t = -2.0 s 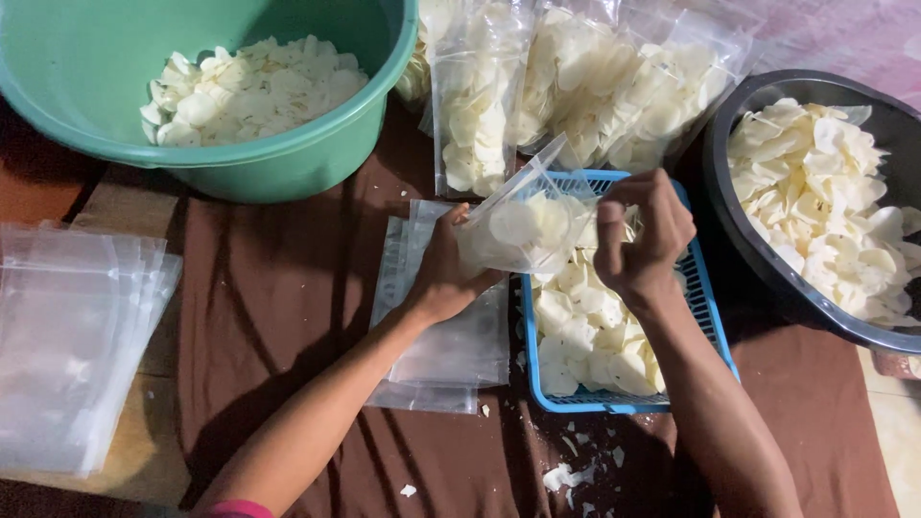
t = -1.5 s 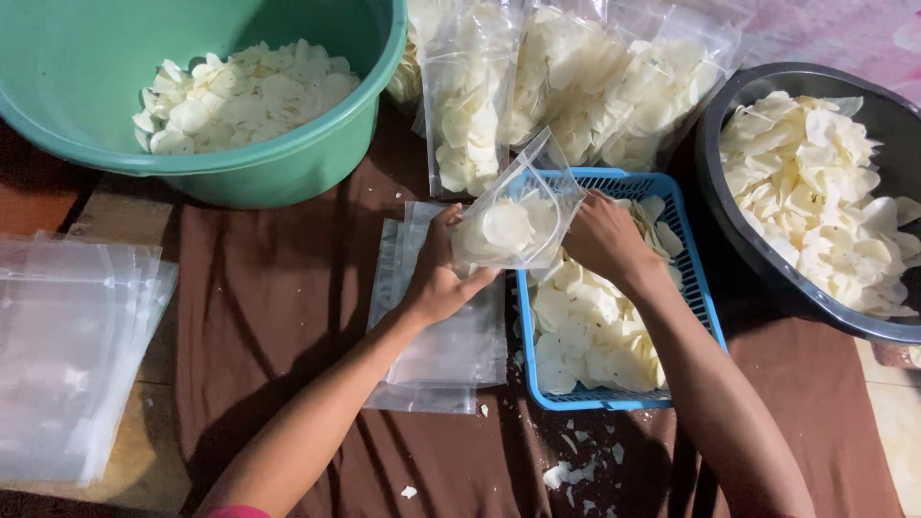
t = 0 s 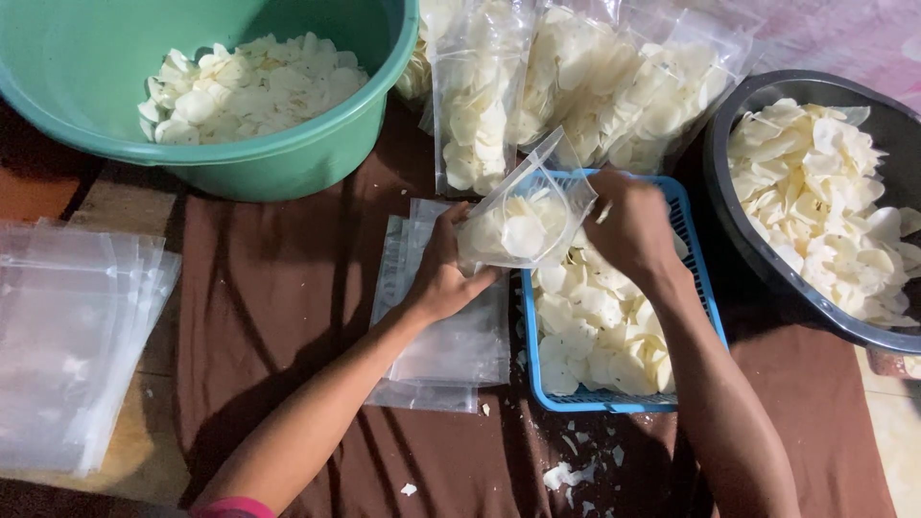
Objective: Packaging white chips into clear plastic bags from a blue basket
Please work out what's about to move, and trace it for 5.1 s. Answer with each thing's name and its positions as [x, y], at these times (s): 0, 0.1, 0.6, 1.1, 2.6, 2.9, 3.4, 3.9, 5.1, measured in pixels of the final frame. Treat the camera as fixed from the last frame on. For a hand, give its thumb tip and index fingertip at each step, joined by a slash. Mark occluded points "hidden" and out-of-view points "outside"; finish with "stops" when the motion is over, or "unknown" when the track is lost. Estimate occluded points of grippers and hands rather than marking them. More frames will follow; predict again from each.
clear plastic bag partly filled with chips: [521, 219] [522, 222] [524, 226] [519, 221] [509, 230] [506, 230] [515, 220] [518, 220] [517, 235]
right hand: [593, 216]/[589, 201] [650, 147]/[645, 174] [630, 178]/[629, 212] [545, 244]/[551, 244] [553, 204]/[558, 209] [555, 175]/[562, 167] [580, 203]/[582, 197] [601, 199]/[598, 186] [566, 207]/[561, 197]

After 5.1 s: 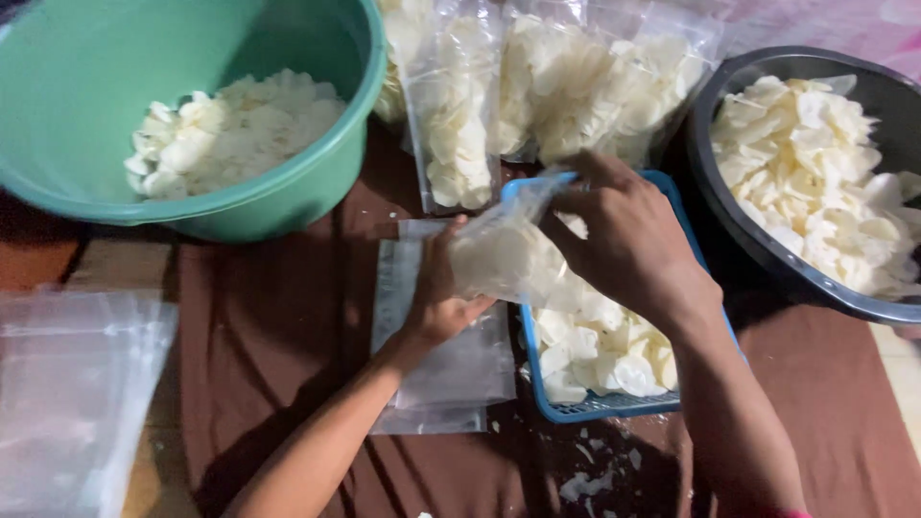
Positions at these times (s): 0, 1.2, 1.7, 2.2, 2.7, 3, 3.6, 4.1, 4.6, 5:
clear plastic bag partly filled with chips: [507, 248] [507, 246] [507, 247] [480, 244] [506, 258] [505, 254] [499, 260] [497, 237] stops
left hand: [503, 294]/[463, 223] [498, 288]/[469, 230] [490, 292]/[471, 228] [495, 281]/[458, 225] [496, 287]/[464, 236] [492, 292]/[461, 232] [500, 293]/[466, 233] [496, 281]/[460, 223] [491, 280]/[455, 226] [497, 287]/[458, 224]
right hand: [548, 219]/[542, 209] [649, 220]/[645, 205] [596, 228]/[587, 213] [533, 249]/[537, 230] [572, 224]/[570, 205] [639, 219]/[648, 188] [541, 252]/[517, 239] [549, 236]/[559, 230] [551, 253]/[551, 232] [586, 181]/[582, 160]

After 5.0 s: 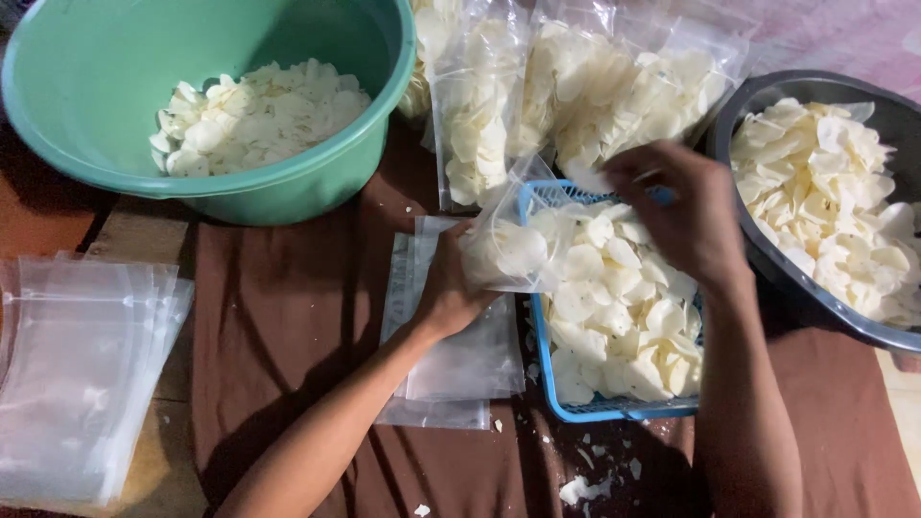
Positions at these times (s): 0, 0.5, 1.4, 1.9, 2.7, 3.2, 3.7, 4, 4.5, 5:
thin white chip: hidden hidden hidden hidden [595, 185] [589, 217] hidden hidden hidden hidden
right hand: [610, 187]/[608, 166] [554, 215]/[547, 208] [637, 199]/[648, 177] [551, 226]/[550, 229] [632, 188]/[628, 166] [622, 208]/[636, 204] [563, 213]/[552, 210] [570, 209]/[575, 208] [568, 238]/[570, 236] [550, 234]/[554, 228]

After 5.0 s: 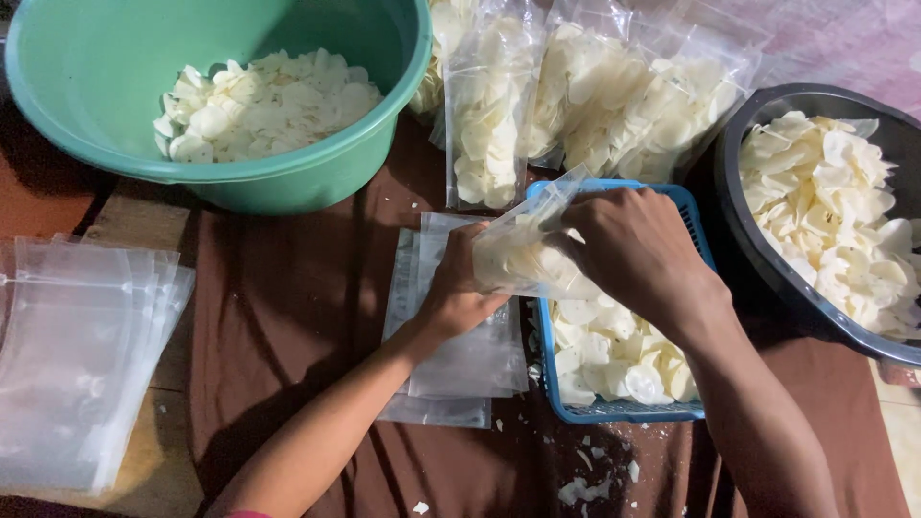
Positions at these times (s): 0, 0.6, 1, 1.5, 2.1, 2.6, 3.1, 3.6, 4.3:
clear plastic bag partly filled with chips: [528, 248] [532, 251] [533, 251] [528, 240] [520, 241] [493, 224] [490, 238] [487, 270] [500, 276]
blue plastic basket of chips: [638, 302] [638, 302] [638, 302] [638, 302] [638, 302] [638, 302] [638, 302] [634, 310] [646, 354]
left hand: [515, 287]/[492, 227] [516, 287]/[490, 227] [517, 288]/[493, 228] [510, 292]/[491, 227] [545, 296]/[527, 220] [518, 286]/[487, 199] [522, 291]/[466, 214] [522, 333]/[483, 261] [520, 323]/[498, 267]
right hand: [559, 233]/[563, 227] [601, 236]/[590, 229] [578, 217]/[609, 232] [574, 208]/[565, 197] [517, 331]/[558, 173] [485, 357]/[549, 281] [496, 471]/[496, 415] [639, 371]/[673, 316] [568, 451]/[636, 335]

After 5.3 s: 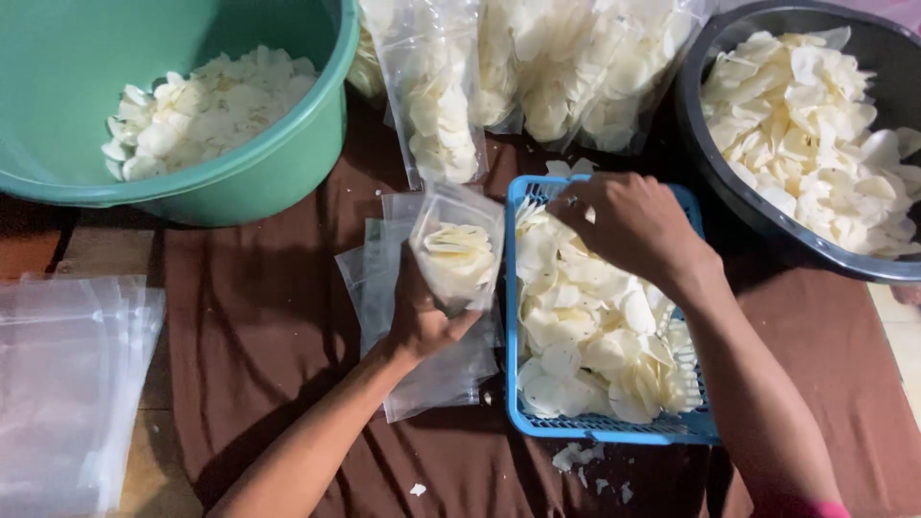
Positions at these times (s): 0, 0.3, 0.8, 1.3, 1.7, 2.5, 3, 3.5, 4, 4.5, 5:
clear plastic bag partly filled with chips: [456, 250] [478, 245] [485, 251] [487, 255] [473, 246] [474, 246] [480, 257] [494, 267] [499, 277] [482, 257] [481, 260]
thin white chip: hidden hidden hidden hidden hidden [529, 186] [525, 227] hidden hidden hidden hidden
left hand: [489, 295]/[451, 238] [489, 294]/[444, 224] [485, 306]/[442, 228] [489, 299]/[450, 233] [481, 297]/[427, 225] [510, 303]/[423, 227] [503, 302]/[438, 245] [511, 310]/[461, 276] [510, 317]/[451, 263] [477, 287]/[429, 227] [487, 287]/[435, 228]
right hand: [558, 217]/[566, 211] [551, 255]/[552, 242] [550, 235]/[524, 228] [498, 205]/[484, 206] [534, 146]/[529, 147] [548, 196]/[550, 167] [553, 227]/[550, 216] [530, 234]/[541, 226] [543, 258]/[548, 262] [538, 254]/[473, 233] [537, 255]/[510, 235]

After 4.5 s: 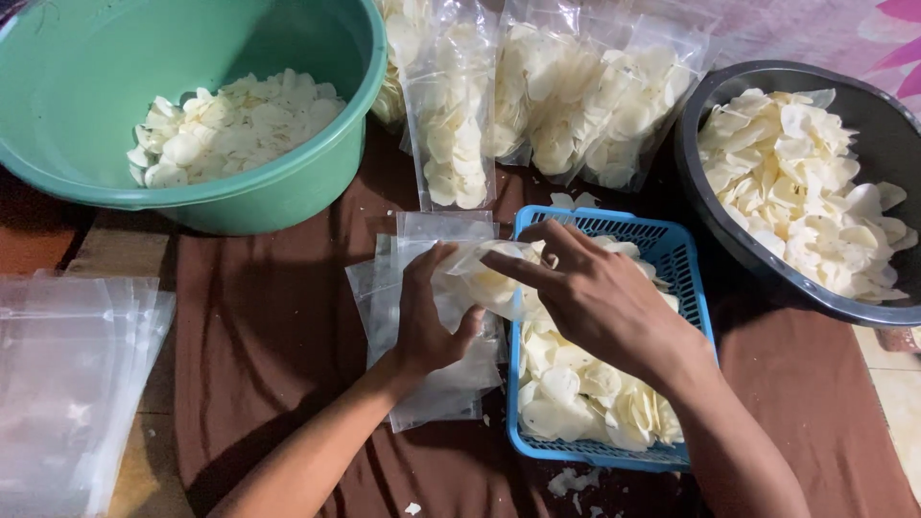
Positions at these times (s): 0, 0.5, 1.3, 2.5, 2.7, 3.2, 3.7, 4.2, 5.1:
clear plastic bag partly filled with chips: [489, 278] [487, 280] [469, 272] [494, 284] [486, 293] [485, 265] [492, 270] stops
left hand: [483, 306]/[442, 246] [490, 307]/[446, 247] [509, 324]/[454, 256] [506, 329]/[470, 262] [501, 331]/[467, 267] [489, 308]/[438, 246] [505, 314]/[462, 257] [498, 316]/[465, 256] [496, 315]/[461, 255]
right hand: [544, 277]/[484, 253] [543, 279]/[518, 258] [566, 246]/[563, 219] [525, 266]/[507, 257] [510, 287]/[492, 263] [576, 241]/[555, 223] [592, 247]/[606, 260] [537, 258]/[528, 246] [556, 286]/[519, 254]

